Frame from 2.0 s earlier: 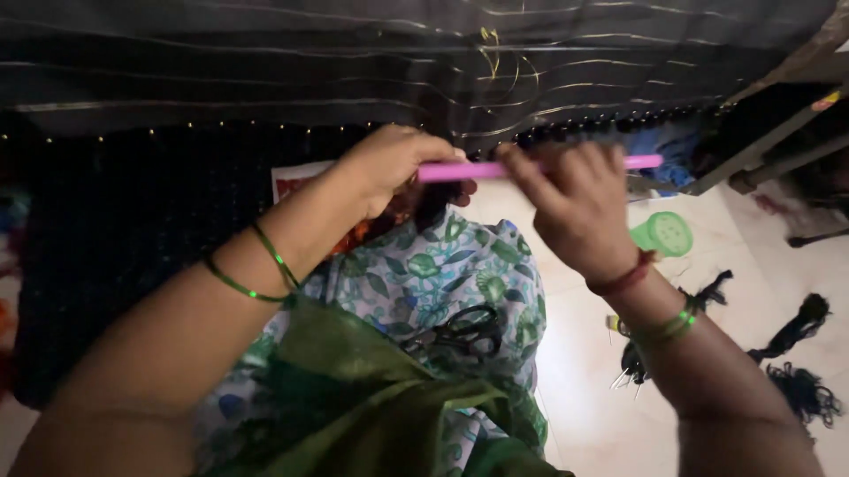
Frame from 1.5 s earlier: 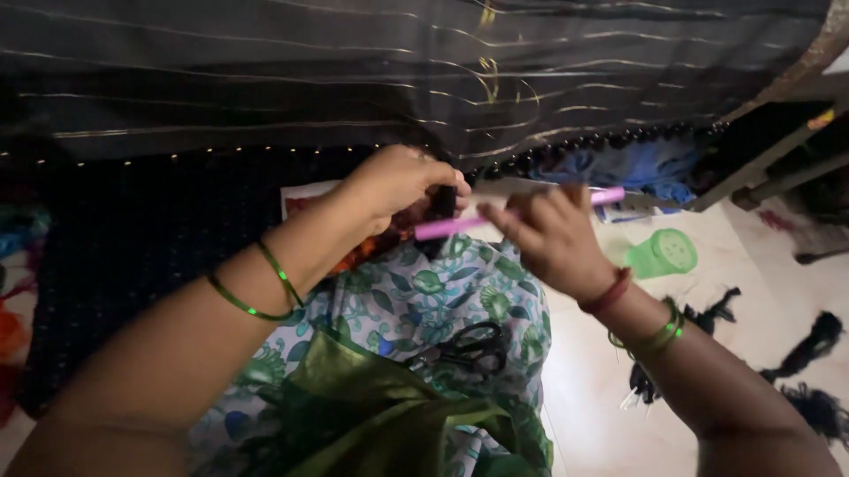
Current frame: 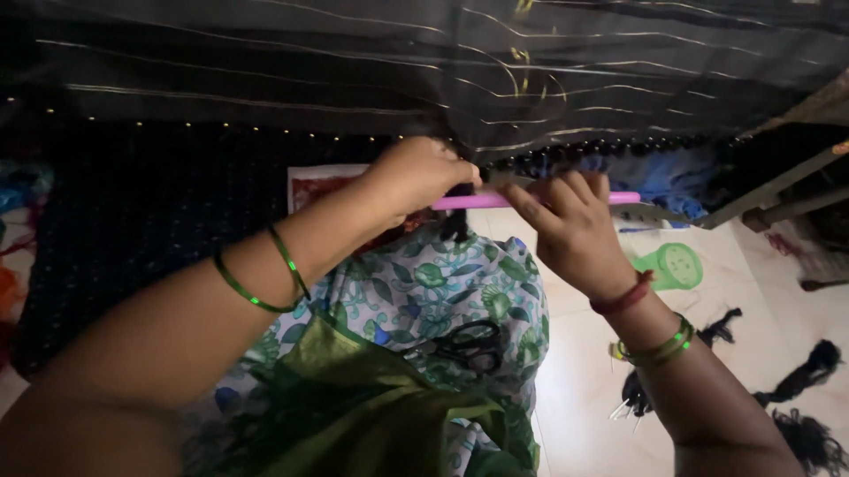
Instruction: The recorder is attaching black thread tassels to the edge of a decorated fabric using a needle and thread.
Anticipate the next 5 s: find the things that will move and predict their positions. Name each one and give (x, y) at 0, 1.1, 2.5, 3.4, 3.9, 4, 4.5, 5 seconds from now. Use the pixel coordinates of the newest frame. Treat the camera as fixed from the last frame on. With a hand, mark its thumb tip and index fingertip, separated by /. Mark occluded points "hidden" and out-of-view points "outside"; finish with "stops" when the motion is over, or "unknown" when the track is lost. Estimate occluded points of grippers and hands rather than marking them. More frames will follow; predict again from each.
pink comb: (533, 200) (571, 246) (378, 342) stops
black thread bundle: (455, 216) (476, 227) (468, 230) (465, 233) (468, 220) (466, 222) (472, 218) (467, 201)
gold thread strand: hidden hidden hidden hidden (530, 85) (534, 78) (524, 141) hidden
black gold-striped fabric: (424, 69) (451, 75) (453, 77) (440, 59) (431, 62) (425, 61) (421, 71) (406, 86)
left hand: (475, 177)/(471, 186) (485, 186)/(499, 195) (484, 196)/(492, 196) (484, 194)/(494, 192) (494, 199)/(491, 192) (498, 198)/(491, 199) (500, 197)/(506, 197) (466, 173)/(476, 183)
right hand: (547, 205)/(505, 187) (585, 245)/(598, 232) (493, 205)/(475, 202) (487, 207)/(470, 223) (577, 72)/(581, 75) (553, 48)/(564, 56) (515, 222)/(523, 224) (676, 319)/(671, 299)

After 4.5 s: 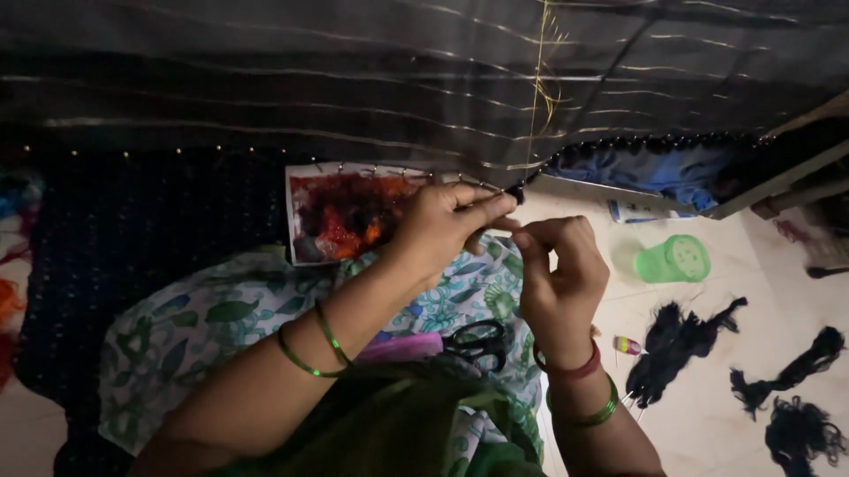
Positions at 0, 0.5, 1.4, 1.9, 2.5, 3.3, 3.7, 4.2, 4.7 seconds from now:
black thread bundle: (478, 228) (472, 211) (483, 220) (481, 216) (474, 211) (442, 237) (443, 235) (444, 232) (440, 219)
gold thread strand: (531, 152) hidden hidden hidden (484, 223) (479, 191) (476, 188) (472, 184) (473, 203)
black gold-striped fabric: (424, 80) (409, 95) (418, 101) (415, 100) (414, 101) (409, 96) (404, 78) (407, 84) (417, 83)
left hand: (506, 207)/(511, 206) (471, 182)/(481, 192) (486, 198)/(498, 203) (481, 194)/(495, 200) (474, 187)/(488, 194) (478, 207)/(475, 197) (450, 184)/(452, 168) (463, 193)/(458, 190) (462, 189)/(469, 180)
right hand: (522, 234)/(530, 236) (687, 334)/(682, 314) (487, 268)/(503, 216) (483, 259)/(491, 227) (505, 265)/(496, 246) (506, 167)/(499, 165) (454, 145)/(446, 139) (488, 165)/(487, 145) (507, 223)/(492, 217)

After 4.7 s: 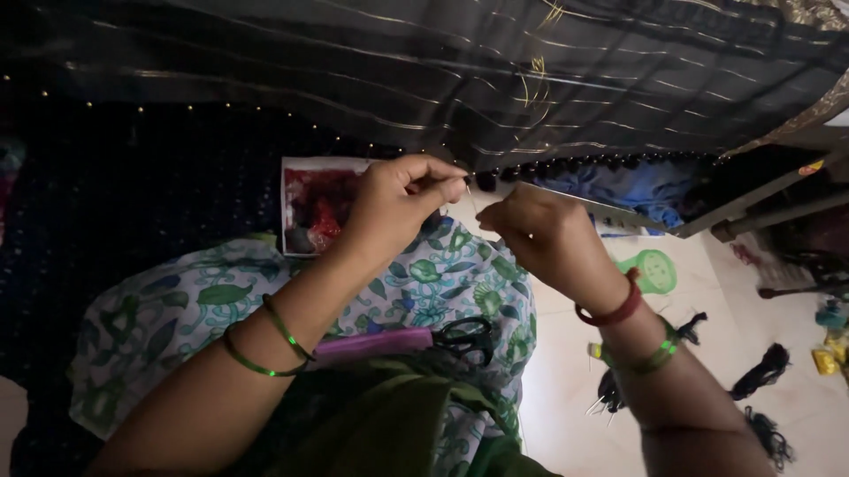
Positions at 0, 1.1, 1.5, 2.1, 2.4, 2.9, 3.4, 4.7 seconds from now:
black thread bundle: (438, 212) (437, 218) (446, 221) (461, 226) (454, 215) (445, 210) (453, 218) (470, 222)
black gold-striped fabric: (424, 74) (432, 81) (422, 68) (461, 86) (446, 84) (443, 78) (449, 81) (439, 78)
left hand: (462, 184)/(469, 176) (458, 194)/(463, 181) (458, 185)/(453, 173) (472, 202)/(474, 190) (466, 213)/(453, 203) (457, 194)/(449, 187) (477, 204)/(471, 195) (473, 206)/(471, 202)
right hand: (504, 220)/(490, 213) (506, 212)/(496, 206) (458, 155)/(453, 155) (491, 196)/(491, 194) (481, 189)/(479, 197) (472, 191)/(471, 195) (479, 189)/(488, 192) (486, 204)/(493, 191)

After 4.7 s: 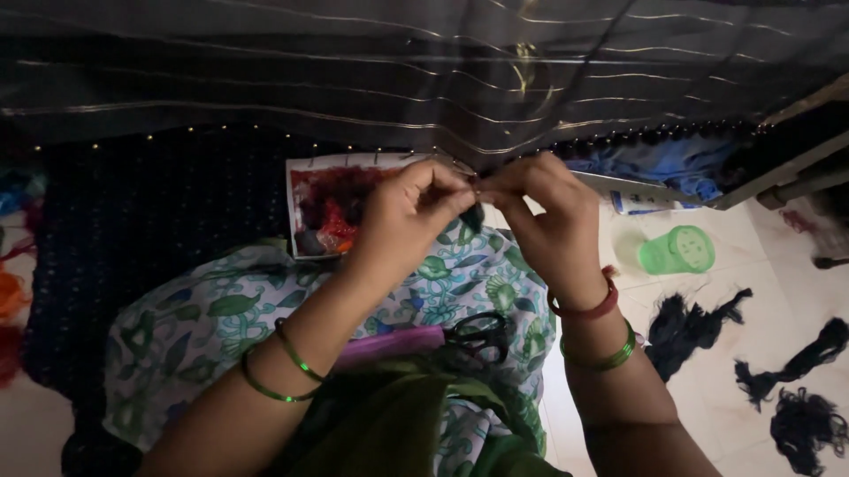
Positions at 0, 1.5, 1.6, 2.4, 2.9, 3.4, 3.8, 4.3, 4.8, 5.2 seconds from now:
black thread bundle: (470, 215) (471, 216) (469, 217) (466, 215) (476, 220) (488, 225) (479, 216) (480, 219) stops
black gold-striped fabric: (424, 73) (458, 71) (456, 71) (456, 78) (431, 73) (459, 66) (470, 75) stops
left hand: (472, 198)/(470, 195) (454, 177)/(443, 176) (455, 172)/(443, 172) (482, 204)/(481, 195) (449, 200)/(448, 194) (484, 196)/(477, 189) (483, 200)/(478, 195) (482, 206)/(475, 199) (470, 197)/(459, 196) (448, 179)/(439, 182)
right hand: (484, 196)/(489, 182) (508, 200)/(482, 188) (508, 202)/(480, 191) (505, 191)/(507, 182) (480, 199)/(463, 177) (495, 197)/(500, 184) (501, 210)/(511, 186) (518, 194)/(525, 187) (514, 202)/(520, 199) (496, 200)/(504, 197)

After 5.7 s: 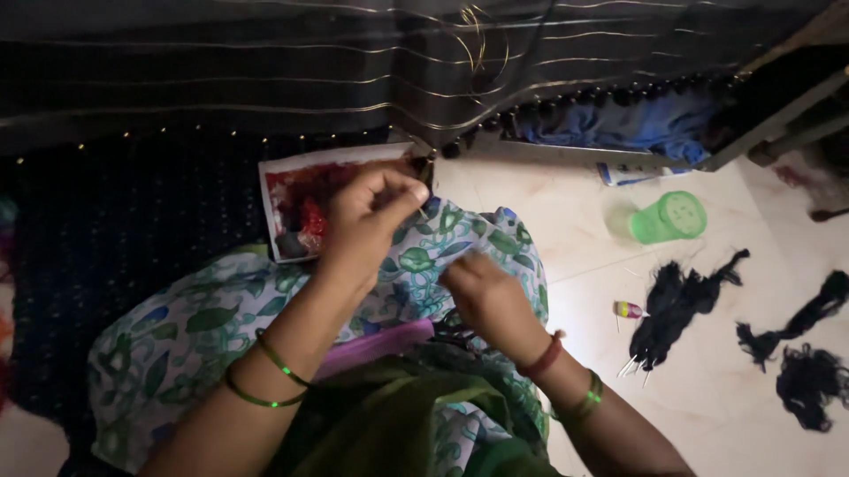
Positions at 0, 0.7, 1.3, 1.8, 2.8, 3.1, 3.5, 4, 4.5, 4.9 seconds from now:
black-handled scissors: (454, 334) (522, 370) (536, 286) (519, 263) (547, 205) (527, 198) (521, 201) (525, 279) (467, 333) (467, 333)
black thread bundle: (422, 179) (440, 223) (412, 215) (412, 209) (418, 206) (415, 205) (417, 206) (367, 228) (424, 256) (371, 240)
gold thread strand: (430, 179) (444, 170) (414, 147) (409, 149) hidden hidden hidden hidden hidden hidden
left hand: (425, 196)/(422, 194) (435, 188)/(428, 186) (405, 159)/(404, 158) (400, 158)/(394, 158) (426, 170)/(430, 169) (425, 172)/(425, 174) (429, 176)/(432, 175) (382, 210)/(387, 217) (426, 243)/(440, 245) (356, 233)/(373, 234)
right hand: (456, 286)/(445, 276) (552, 399)/(537, 386) (555, 340)/(551, 331) (530, 307)/(545, 302) (573, 263)/(592, 235) (548, 251)/(567, 216) (546, 255)/(571, 233) (546, 307)/(543, 297) (438, 304)/(428, 260) (421, 217)/(417, 211)

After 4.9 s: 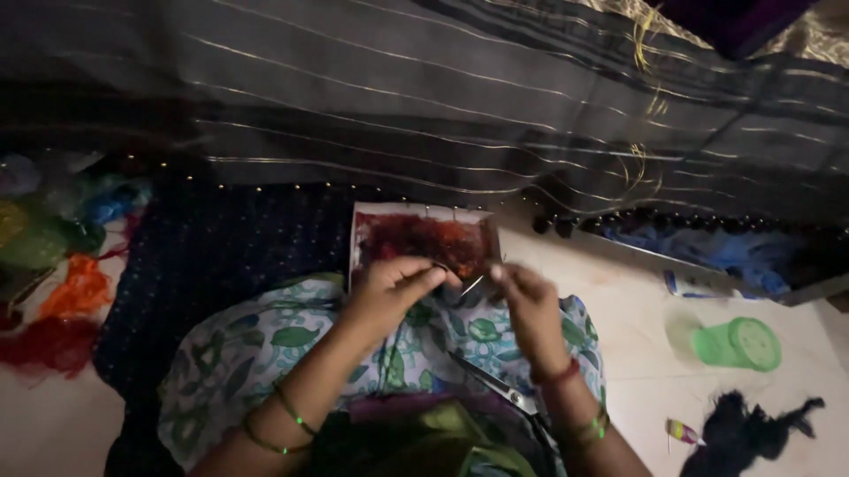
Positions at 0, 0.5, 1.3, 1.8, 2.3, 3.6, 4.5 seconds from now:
black thread bundle: (458, 285) (489, 302) (613, 345) (627, 347) (614, 336) (517, 291) (544, 296)
sewing needle: (474, 284) (542, 302) (683, 339) (688, 333) (661, 319) hidden hidden
black gold-striped fabric: (471, 103) (471, 103) (525, 146) (517, 146) (504, 139) (502, 154) (513, 175)
left hand: (441, 275)/(454, 280) (485, 336)/(480, 268) (525, 217)/(530, 201) (503, 185)/(540, 202) (546, 245)/(541, 223) (516, 263)/(518, 252) (527, 289)/(522, 283)
right hand: (494, 273)/(490, 267) (480, 306)/(483, 300) (667, 341)/(693, 325) (672, 334)/(699, 319) (646, 324)/(668, 305) (551, 284)/(543, 270) (560, 284)/(554, 271)

